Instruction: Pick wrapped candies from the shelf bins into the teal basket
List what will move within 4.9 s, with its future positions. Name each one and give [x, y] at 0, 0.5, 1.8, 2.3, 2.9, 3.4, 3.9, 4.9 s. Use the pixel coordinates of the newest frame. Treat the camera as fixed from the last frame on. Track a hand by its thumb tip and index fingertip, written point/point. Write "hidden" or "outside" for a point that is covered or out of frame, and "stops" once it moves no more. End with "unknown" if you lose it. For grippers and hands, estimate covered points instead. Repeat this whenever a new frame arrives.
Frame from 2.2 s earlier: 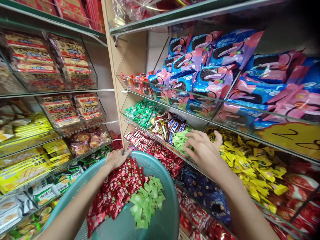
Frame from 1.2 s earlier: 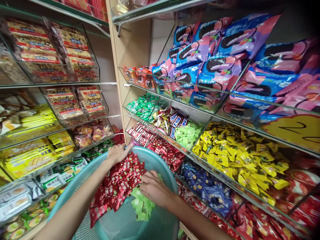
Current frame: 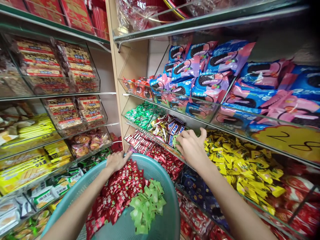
right hand: [177, 142]/[178, 144] [181, 134]/[181, 139] [152, 192]/[150, 195] [162, 169]/[162, 172] [184, 143]/[184, 147] [186, 139]/[183, 141] [156, 178]/[153, 178] [155, 187]/[150, 185]

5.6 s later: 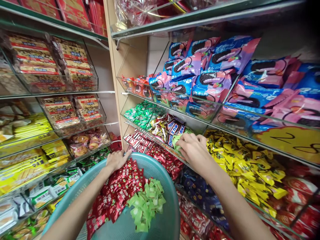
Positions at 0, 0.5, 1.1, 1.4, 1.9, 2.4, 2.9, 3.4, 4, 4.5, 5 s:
light green wrapped candy: hidden [188, 136] [155, 175] [151, 188] hidden hidden hidden hidden hidden hidden hidden
light green wrapped candy: hidden hidden hidden hidden hidden hidden hidden [170, 147] [145, 188] hidden hidden
right hand: [180, 147]/[178, 149] [179, 146]/[178, 150] [159, 173]/[156, 176] [155, 189]/[153, 191] [154, 195]/[152, 199] [175, 148]/[171, 149] [175, 137]/[176, 141] [171, 142]/[172, 147] [149, 184]/[149, 189] [151, 175]/[151, 173] [175, 142]/[173, 141]

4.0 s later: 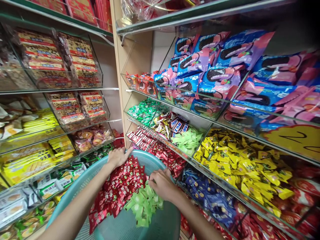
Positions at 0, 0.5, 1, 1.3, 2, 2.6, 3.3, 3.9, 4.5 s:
teal plastic basket: [122, 201] [122, 198] [123, 193] [123, 193] [123, 201] stops
light green wrapped candy: hidden hidden [174, 139] [174, 139] [153, 175] hidden hidden hidden hidden
light green wrapped candy: hidden hidden hidden hidden hidden hidden hidden [179, 137] [157, 178]
right hand: [151, 180]/[152, 185] [154, 171]/[154, 169] [179, 139]/[176, 139] [179, 138]/[176, 138] [154, 177]/[154, 175] [161, 188]/[160, 191] [177, 154]/[174, 154] [184, 141]/[182, 145] [157, 176]/[157, 180]

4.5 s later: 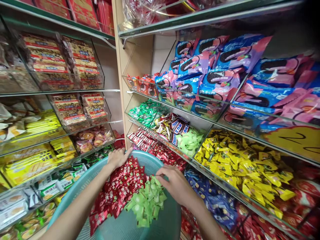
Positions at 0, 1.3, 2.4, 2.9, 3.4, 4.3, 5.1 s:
teal plastic basket: [122, 201] [123, 199] [122, 200] [122, 201] [122, 200] [123, 200] [119, 209]
light green wrapped candy: hidden hidden hidden hidden hidden [178, 138] [160, 175]
right hand: [157, 177]/[157, 181] [192, 138]/[191, 141] [188, 138]/[190, 143] [190, 138]/[191, 146] [189, 140]/[187, 144] [177, 143]/[183, 146] [170, 173]/[166, 177]

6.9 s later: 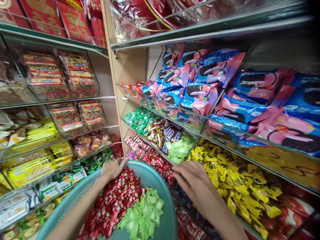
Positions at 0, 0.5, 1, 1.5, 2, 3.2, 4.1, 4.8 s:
teal plastic basket: [115, 212] [111, 214] [105, 218] [106, 222] [106, 221] [113, 209] [112, 210] [110, 211]
light green wrapped candy: hidden [171, 151] [156, 166] [145, 197] hidden hidden hidden hidden
light green wrapped candy: hidden hidden hidden hidden hidden hidden [168, 151] [150, 192]
left hand: [127, 159]/[121, 164] [124, 159]/[119, 165] [119, 161]/[114, 166] [119, 161]/[113, 168] [119, 161]/[113, 167] [125, 157]/[121, 161] [123, 156]/[119, 161] [121, 157]/[117, 162]
right hand: [177, 175]/[171, 174] [172, 154]/[171, 157] [162, 170]/[157, 168] [148, 197]/[146, 200] [148, 194]/[146, 196] [182, 142]/[181, 145] [170, 151]/[170, 154] [154, 188]/[153, 187]

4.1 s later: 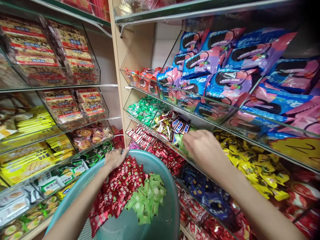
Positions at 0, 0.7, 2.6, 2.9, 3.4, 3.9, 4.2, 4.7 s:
light green wrapped candy: [183, 142] [160, 182] hidden hidden hidden hidden hidden hidden
right hand: [186, 142]/[185, 145] [164, 178]/[162, 177] unknown

